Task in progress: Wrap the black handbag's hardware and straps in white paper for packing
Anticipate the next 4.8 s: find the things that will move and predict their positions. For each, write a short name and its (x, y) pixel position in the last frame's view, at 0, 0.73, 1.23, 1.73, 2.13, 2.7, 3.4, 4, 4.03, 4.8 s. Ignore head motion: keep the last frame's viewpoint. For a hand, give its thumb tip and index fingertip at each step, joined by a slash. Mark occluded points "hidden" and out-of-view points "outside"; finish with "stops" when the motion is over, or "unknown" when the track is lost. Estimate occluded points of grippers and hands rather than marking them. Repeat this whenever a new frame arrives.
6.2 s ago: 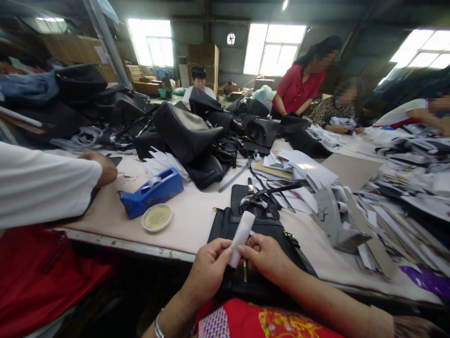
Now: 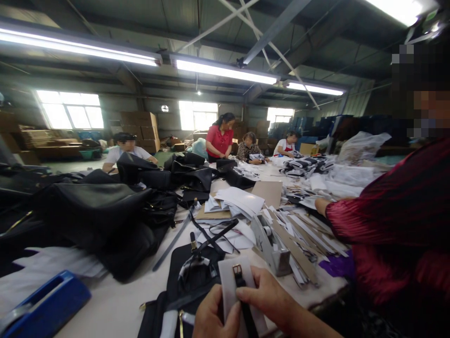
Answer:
black handbag: (200, 310) (198, 337) outside (196, 332) (193, 309) (195, 312) (196, 337) (196, 336) (196, 336) outside
white wrapping paper: (238, 289) (242, 300) (244, 302) (240, 302) (235, 296) (235, 296) (236, 312) stops
left hand: (239, 300)/(237, 301) (238, 289)/(240, 303) (244, 295)/(245, 298) (241, 298)/(245, 296) (238, 294)/(246, 296) (242, 302)/(244, 305) (239, 297)/(245, 317) (239, 297)/(249, 310) (239, 297)/(250, 310) (236, 299)/(239, 298)
right hand: (241, 294)/(234, 284) (238, 294)/(238, 298) (243, 296)/(246, 310) (234, 288)/(245, 297) (232, 283)/(236, 296) (232, 290)/(236, 295) (236, 297)/(238, 302) (237, 291)/(241, 301) (237, 291)/(242, 300) (235, 292)/(246, 306)

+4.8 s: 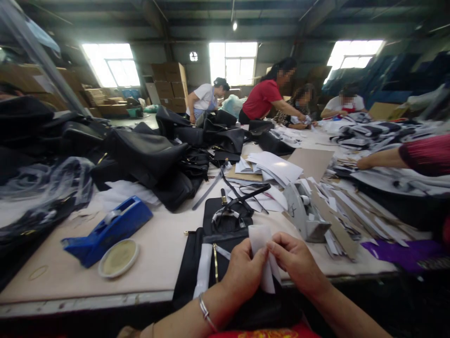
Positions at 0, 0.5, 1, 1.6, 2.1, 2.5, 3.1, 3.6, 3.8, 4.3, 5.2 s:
white wrapping paper: (263, 255) (260, 259) (260, 256) (264, 258) (264, 255) (262, 255) (258, 254) (257, 255) (258, 255) (254, 257) (253, 261)
left hand: (267, 248)/(269, 247) (262, 251)/(262, 247) (259, 251)/(261, 251) (261, 245)/(266, 254) stops
right hand: (267, 242)/(275, 254) (263, 245)/(269, 256) (259, 244)/(262, 254) (263, 239)/(263, 249) (271, 234)/(268, 246) (261, 238)/(256, 242) (262, 244)/(255, 238) (257, 240)/(251, 232) (261, 245)/(255, 227) (263, 262)/(252, 236) (265, 281)/(247, 260)

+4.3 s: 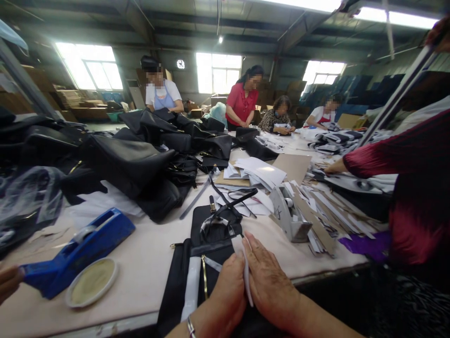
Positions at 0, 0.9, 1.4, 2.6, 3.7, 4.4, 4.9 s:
black handbag: (214, 274) (213, 276) (214, 276) (219, 270) (221, 251) (220, 278) (219, 276)
white wrapping paper: (244, 264) (243, 268) (246, 267) (252, 265) (253, 259) stops
left hand: (248, 250)/(256, 250) (248, 250)/(257, 255) (247, 246)/(254, 260) (256, 251)/(262, 270) (259, 254)/(259, 273) (257, 256)/(259, 271) (254, 256)/(258, 268)
right hand: (253, 268)/(242, 243) (255, 288)/(238, 267) (259, 244)/(257, 256) (250, 242)/(256, 255) (313, 230)/(314, 237) (262, 255)/(270, 270) (262, 256)/(263, 265)

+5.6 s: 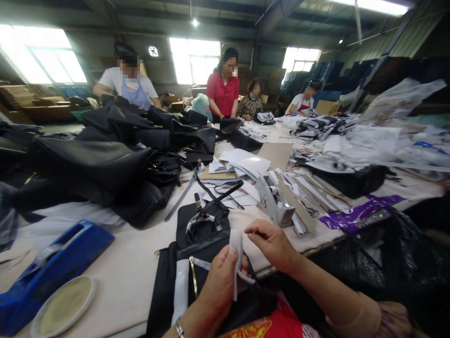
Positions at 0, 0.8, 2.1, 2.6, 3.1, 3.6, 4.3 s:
left hand: (238, 247)/(242, 257) (237, 246)/(243, 257) (237, 244)/(242, 251) (237, 242)/(246, 246) (249, 264)/(253, 273) (252, 270)/(255, 280) (253, 263)/(256, 264)
right hand: (249, 235)/(244, 234) (247, 238)/(252, 246) (249, 281)/(248, 293) (244, 275)/(247, 275) (248, 273)/(254, 274) (258, 277)/(255, 284) (289, 200)/(288, 203)

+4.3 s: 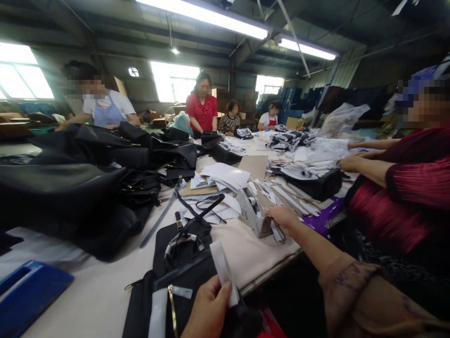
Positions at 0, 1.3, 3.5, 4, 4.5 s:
black handbag: (186, 296) (186, 308) (170, 295) (175, 299) (180, 336)
white wrapping paper: (157, 314) (157, 314) outside outside outside
white wrapping paper: (224, 272) (221, 270) (200, 275) (208, 286) (217, 298)
left hand: (233, 280)/(238, 281) (231, 278)/(234, 291) (146, 333)/(143, 306) (146, 332)/(147, 318) outside
right hand: (266, 210)/(266, 213) (229, 275)/(234, 282) unknown

